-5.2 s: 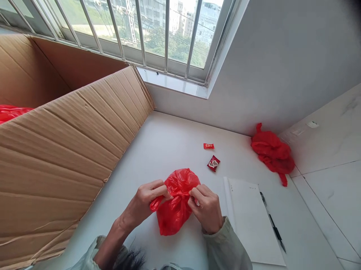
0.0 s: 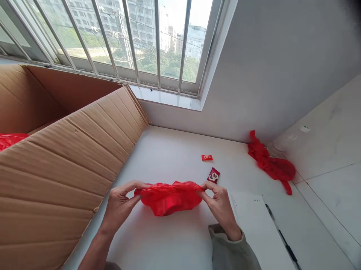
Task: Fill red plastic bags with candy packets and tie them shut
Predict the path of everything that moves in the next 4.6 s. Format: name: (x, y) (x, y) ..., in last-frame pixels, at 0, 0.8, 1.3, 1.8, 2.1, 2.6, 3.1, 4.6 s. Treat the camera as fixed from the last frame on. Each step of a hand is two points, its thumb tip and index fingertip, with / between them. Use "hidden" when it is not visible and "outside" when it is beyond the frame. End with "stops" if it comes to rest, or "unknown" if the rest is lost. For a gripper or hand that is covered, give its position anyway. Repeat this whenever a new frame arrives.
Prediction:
red plastic bag: (170, 198) (177, 203) (179, 198) (182, 207) (171, 213) (182, 203) (182, 204) (182, 213)
red candy packet with white ends: hidden hidden hidden (182, 204) (182, 204) (182, 204) (182, 204) (177, 214)
red and white patterned candy packet: hidden hidden hidden (170, 215) (170, 215) (170, 215) (170, 215) (166, 227)
left hand: (146, 190)/(149, 192) (127, 190)/(127, 189) (178, 227)/(190, 222) (160, 206)/(147, 220) (130, 221)/(126, 229) (152, 210)/(162, 201) (144, 209)/(162, 183) (165, 222)/(170, 212)
right hand: (198, 190)/(199, 198) (226, 189)/(225, 188) (208, 214)/(194, 213) (202, 225)/(203, 188) (200, 224)/(198, 183) (201, 214)/(200, 177) (209, 224)/(204, 179) (187, 215)/(179, 210)

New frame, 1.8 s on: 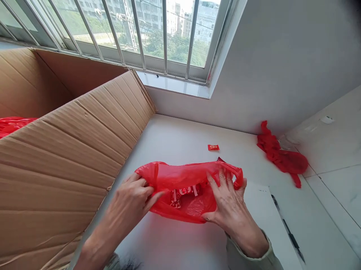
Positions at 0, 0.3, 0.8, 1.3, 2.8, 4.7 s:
red plastic bag: (186, 191) (176, 196) (186, 188) (186, 188) (186, 196) (186, 196)
red candy packet with white ends: (188, 191) (188, 191) (188, 191) (188, 191) (181, 197) (197, 207)
red and white patterned candy packet: (175, 198) (175, 198) (175, 198) (175, 198) (170, 208) hidden
left hand: (165, 189)/(154, 200) (138, 200)/(135, 207) (157, 193)/(167, 185) (150, 191)/(167, 168) (170, 203)/(175, 195) (166, 211)/(179, 203)
right hand: (205, 208)/(207, 175) (203, 207)/(202, 170) (204, 199)/(204, 165) (211, 208)/(209, 167) (191, 199)/(183, 193) (206, 214)/(202, 209)

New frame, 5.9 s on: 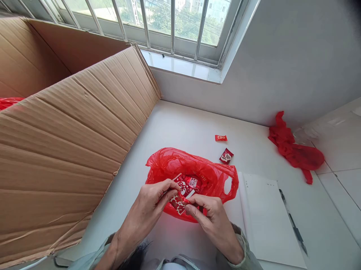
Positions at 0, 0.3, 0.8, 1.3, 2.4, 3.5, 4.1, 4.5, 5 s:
red and white patterned candy packet: (178, 202) (179, 188) (176, 183) (173, 177) stops
dark red candy packet with square white label: (193, 183) (192, 183) (199, 182) (197, 191) (203, 196) (197, 196) stops
red candy packet with round label: hidden hidden hidden hidden hidden (198, 171) (194, 180) (188, 201) (195, 208)
left hand: (177, 189)/(179, 197) (172, 180)/(179, 188) (188, 193)/(185, 196) (195, 193)/(193, 193) (188, 193)/(189, 203) (174, 188)/(175, 183) (182, 189)/(182, 178) (189, 202)/(188, 203) (191, 196)/(187, 213)
right hand: (186, 207)/(183, 214) (201, 186)/(195, 182) (204, 190)/(201, 179) (201, 191)/(195, 191) (209, 189)/(213, 207) (195, 179)/(195, 166) (194, 183)/(193, 175) (192, 205)/(187, 203) (199, 205)/(197, 212)

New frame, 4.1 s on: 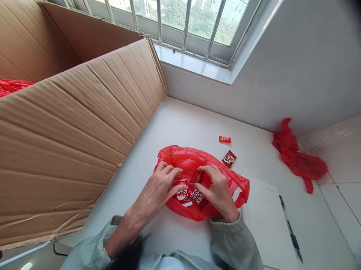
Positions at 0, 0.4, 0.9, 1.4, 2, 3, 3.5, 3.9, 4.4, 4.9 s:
red plastic bag: (197, 182) (197, 182) (197, 182) (197, 182) (197, 182) (210, 187) (194, 197) (218, 224) (262, 218) (211, 215)
red candy packet with round label: (196, 178) (190, 198) (197, 205) (199, 186) (196, 174) hidden hidden hidden hidden hidden
left hand: (185, 186)/(185, 175) (191, 199)/(190, 200) (195, 193)/(189, 209) (191, 177)/(190, 183) (173, 172)/(175, 154) (149, 176)/(152, 165) unknown
right hand: (196, 180)/(196, 173) (194, 202)/(189, 200) (201, 203)/(198, 210) (207, 183)/(203, 188) (226, 185)/(219, 177) (274, 176)/(279, 155) (317, 205)/(338, 176) (324, 199)/(338, 176) (334, 194)/outside (251, 210)/(228, 170)

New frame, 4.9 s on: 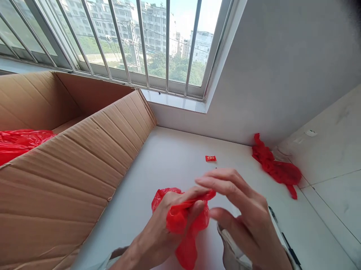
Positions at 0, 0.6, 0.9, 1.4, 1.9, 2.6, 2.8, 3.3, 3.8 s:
red plastic bag: (182, 219) (183, 215) (185, 222) (189, 222) (192, 219) (190, 207) (188, 209) (195, 201) (191, 201)
left hand: (204, 199)/(210, 203) (198, 194)/(202, 194) (199, 241)/(195, 228) (186, 196)/(190, 210) (179, 241)/(206, 227) (158, 204)/(154, 228) (161, 201)/(163, 227) (163, 195)/(160, 211) (181, 221)/(178, 215)
right hand: (207, 212)/(193, 186) (205, 219)/(198, 229) (203, 241)/(200, 200) (208, 200)/(189, 183) (212, 186)/(211, 191) (216, 189)/(208, 179) (198, 192)/(193, 192) (220, 177)/(220, 196) (205, 180)/(208, 198)

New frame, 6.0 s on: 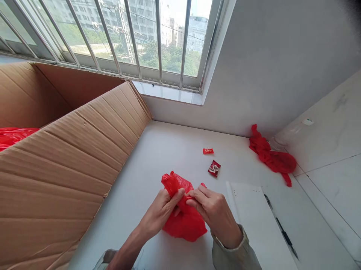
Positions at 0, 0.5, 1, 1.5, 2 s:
red plastic bag: (183, 211) (182, 202) (183, 210) (185, 208) (181, 216)
left hand: (186, 187)/(175, 211) (187, 210)/(185, 211) (184, 208)/(189, 217) (178, 203)/(186, 199) (180, 208)/(178, 216)
right hand: (190, 197)/(191, 200) (193, 216)/(200, 232) (190, 195)/(180, 196) (187, 200)/(182, 194) (186, 209)/(188, 216)

